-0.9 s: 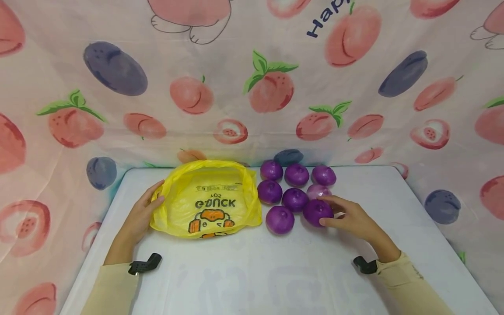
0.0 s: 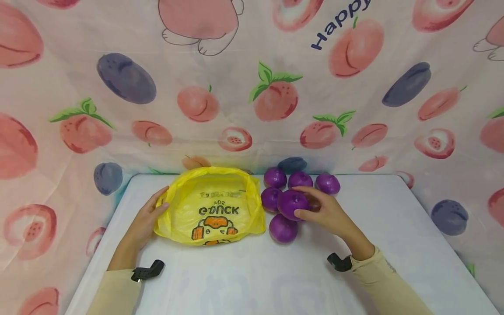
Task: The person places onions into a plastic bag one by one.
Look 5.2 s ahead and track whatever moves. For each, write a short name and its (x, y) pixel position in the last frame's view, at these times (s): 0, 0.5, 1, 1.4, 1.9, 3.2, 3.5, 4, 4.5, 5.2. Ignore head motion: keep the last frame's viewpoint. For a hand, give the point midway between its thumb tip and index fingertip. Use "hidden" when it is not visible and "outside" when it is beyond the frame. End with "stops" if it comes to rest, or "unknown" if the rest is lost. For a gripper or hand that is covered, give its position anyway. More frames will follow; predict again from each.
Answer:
dark purple onion: (293, 204) (266, 198) (244, 195) (231, 191) (216, 189) (197, 191) stops
right hand: (295, 200) (269, 194) (245, 191) (232, 187) (216, 183) (196, 187) (197, 186) (193, 185) (192, 183) (207, 184)

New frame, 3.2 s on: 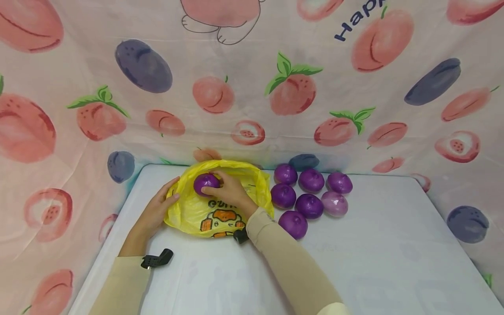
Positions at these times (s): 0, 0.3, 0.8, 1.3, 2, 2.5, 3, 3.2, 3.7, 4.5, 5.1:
right hand: (207, 180) (207, 179) (203, 178) (203, 176) (218, 177) (253, 168) (309, 176) (330, 181) (342, 191) (339, 197) (337, 199)

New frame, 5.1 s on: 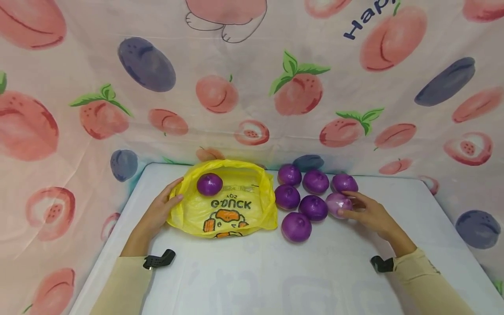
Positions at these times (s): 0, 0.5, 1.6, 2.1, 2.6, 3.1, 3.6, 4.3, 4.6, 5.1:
pale purple onion: (339, 206) (339, 205) (323, 191) (299, 188) (274, 188) (252, 189) (234, 191) (217, 194) (213, 194) (207, 199)
right hand: (342, 201) (342, 202) (325, 187) (301, 184) (274, 184) (252, 185) (234, 186) (216, 189) (212, 190) (206, 193)

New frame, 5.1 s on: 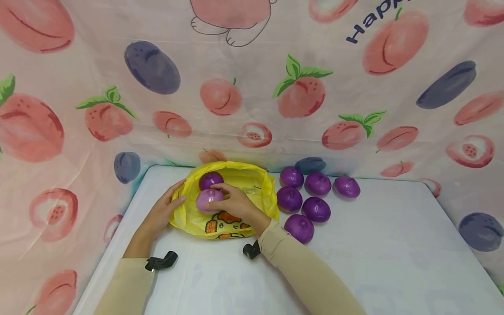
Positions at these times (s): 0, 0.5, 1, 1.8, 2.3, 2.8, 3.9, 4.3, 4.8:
right hand: (209, 195) (208, 194) (207, 196) (210, 193) (221, 183) (252, 171) (348, 164) (358, 168) (357, 172)

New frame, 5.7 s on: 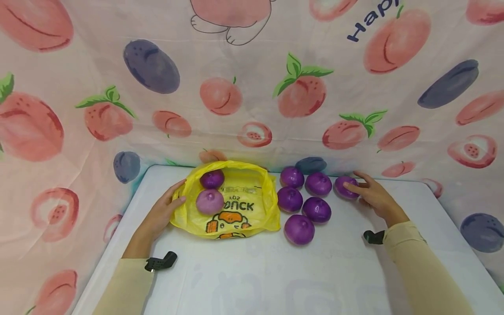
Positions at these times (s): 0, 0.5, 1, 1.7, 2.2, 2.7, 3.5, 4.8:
purple onion: (346, 187) (346, 187) (346, 187) (347, 187) (347, 187) (345, 186) (327, 185) (262, 192)
right hand: (350, 177) (349, 178) (349, 179) (347, 181) (347, 182) (345, 182) (327, 179) (260, 187)

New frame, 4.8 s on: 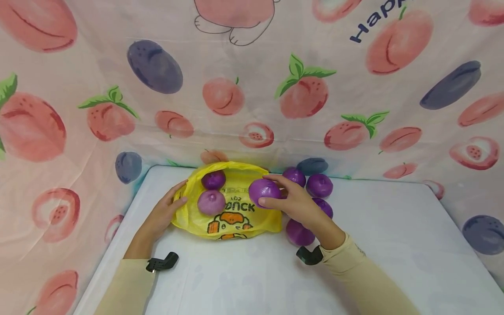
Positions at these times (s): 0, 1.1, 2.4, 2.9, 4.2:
purple onion: (265, 192) (225, 202) (210, 221) stops
right hand: (263, 188) (223, 198) (207, 217) (208, 217) (236, 201)

